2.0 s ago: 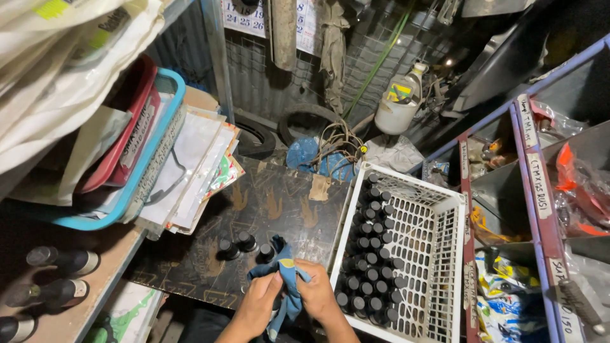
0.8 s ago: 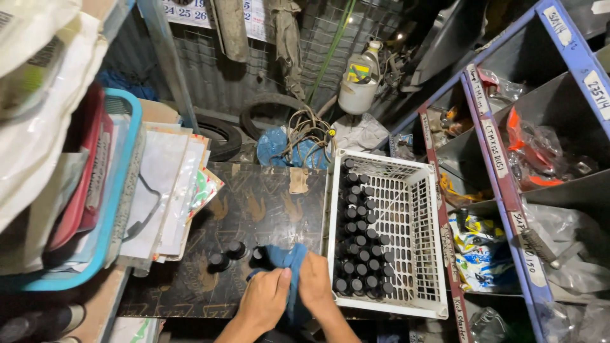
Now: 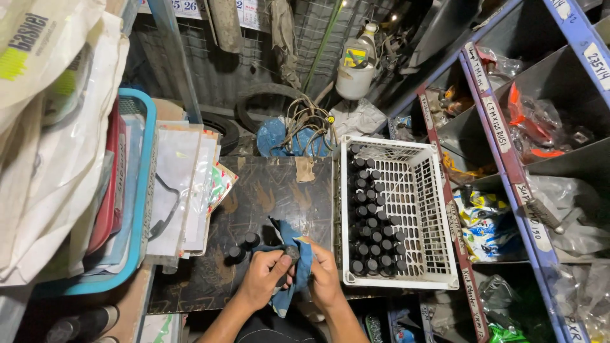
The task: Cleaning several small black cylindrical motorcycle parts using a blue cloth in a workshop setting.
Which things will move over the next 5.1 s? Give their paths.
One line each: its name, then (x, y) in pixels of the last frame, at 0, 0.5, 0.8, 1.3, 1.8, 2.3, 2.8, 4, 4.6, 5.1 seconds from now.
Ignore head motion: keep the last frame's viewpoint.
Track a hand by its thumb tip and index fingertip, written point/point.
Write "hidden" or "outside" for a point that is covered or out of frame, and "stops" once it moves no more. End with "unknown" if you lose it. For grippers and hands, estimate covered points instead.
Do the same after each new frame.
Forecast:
blue cloth: (294, 267) (288, 265) (290, 265) (291, 256) (290, 258) (287, 258) (290, 258) (284, 255) (291, 260) (292, 261)
small black bottle-shaped part: (288, 261) (280, 264) (280, 268) (277, 268) (278, 266) (274, 260) (274, 249) (278, 270) (278, 276) (279, 277)
left hand: (290, 257)/(290, 278) (288, 270)/(282, 274) (293, 276)/(287, 272) (296, 280)/(286, 267) (296, 279)/(286, 260) (290, 273)/(283, 256) (288, 258)/(281, 246) (280, 251)/(285, 277) (273, 248)/(289, 273) (275, 253)/(289, 273)
right hand: (302, 252)/(289, 249) (294, 257)/(280, 254) (295, 263)/(283, 259) (293, 263)/(289, 261) (296, 261)/(288, 258) (290, 258)/(281, 253) (293, 252)/(289, 246) (289, 256)/(282, 264) (297, 251)/(280, 241) (295, 247)/(280, 250)

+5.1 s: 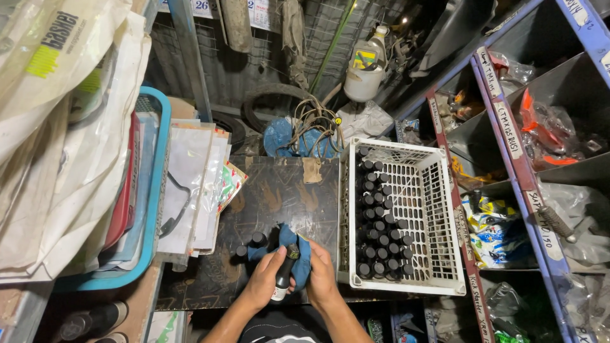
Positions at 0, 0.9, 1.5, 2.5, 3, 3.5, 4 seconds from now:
blue cloth: (298, 257) (298, 255) (301, 255) (332, 291) (383, 317) (411, 318) (393, 304)
small black bottle-shaped part: (284, 272) (274, 257) (290, 248) (371, 247) (424, 282) (436, 282) (428, 276)
left hand: (281, 249)/(294, 269) (263, 238)/(280, 255) (278, 242)/(288, 249) (343, 265)/(344, 264) (392, 296)/(411, 285) (425, 296)/(423, 280) (419, 294)/(404, 273)
right hand: (302, 244)/(286, 246) (313, 245)/(316, 217) (286, 255)/(286, 242) (347, 272)/(363, 272) (403, 299)/(414, 297) (418, 289)/(425, 282) (426, 285)/(415, 271)

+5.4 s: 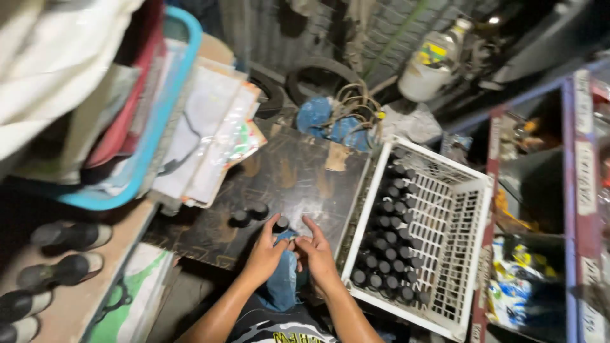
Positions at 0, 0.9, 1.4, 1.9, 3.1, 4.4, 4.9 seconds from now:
blue cloth: (282, 276) (266, 258) (301, 256) (331, 267) (311, 268) (259, 239) (265, 240)
small black bottle-shaped part: (281, 224) (277, 210) (278, 228) (315, 267) (307, 260) hidden (253, 228)
left hand: (283, 243)/(278, 215) (281, 229)/(288, 210) (288, 226)/(285, 217) (312, 272)/(314, 263) (310, 263)/(295, 264) (259, 224)/(255, 247) (268, 227)/(265, 238)
right hand: (299, 241)/(303, 217) (296, 219)/(291, 203) (322, 236)/(315, 250) (347, 255)/(334, 239) (318, 251)/(309, 250) (261, 239)/(261, 218) (269, 238)/(262, 216)

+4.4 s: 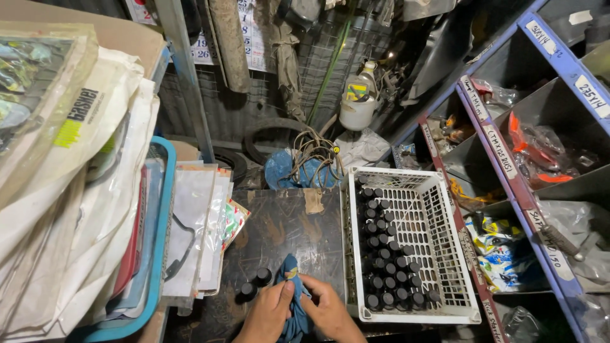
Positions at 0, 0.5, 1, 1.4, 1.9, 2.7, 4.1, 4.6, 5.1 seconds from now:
blue cloth: (294, 297) (300, 296) (304, 297) (315, 294) (319, 288) (324, 293) (322, 287) (328, 286) (330, 285)
left hand: (290, 283)/(291, 306) (299, 283)/(296, 295) (307, 289)/(304, 289) (311, 275)/(311, 282) (310, 269)/(317, 284) (315, 269)/(312, 293) (320, 278)/(313, 299) (326, 275)/(318, 298) (329, 265)/(319, 285)
right hand: (297, 297)/(290, 277) (304, 293)/(291, 274) (306, 293)/(302, 264) (314, 281)/(311, 267) (321, 278)/(316, 264) (325, 272)/(314, 269) (333, 289)/(319, 274) (339, 290)/(325, 270) (339, 280)/(328, 259)

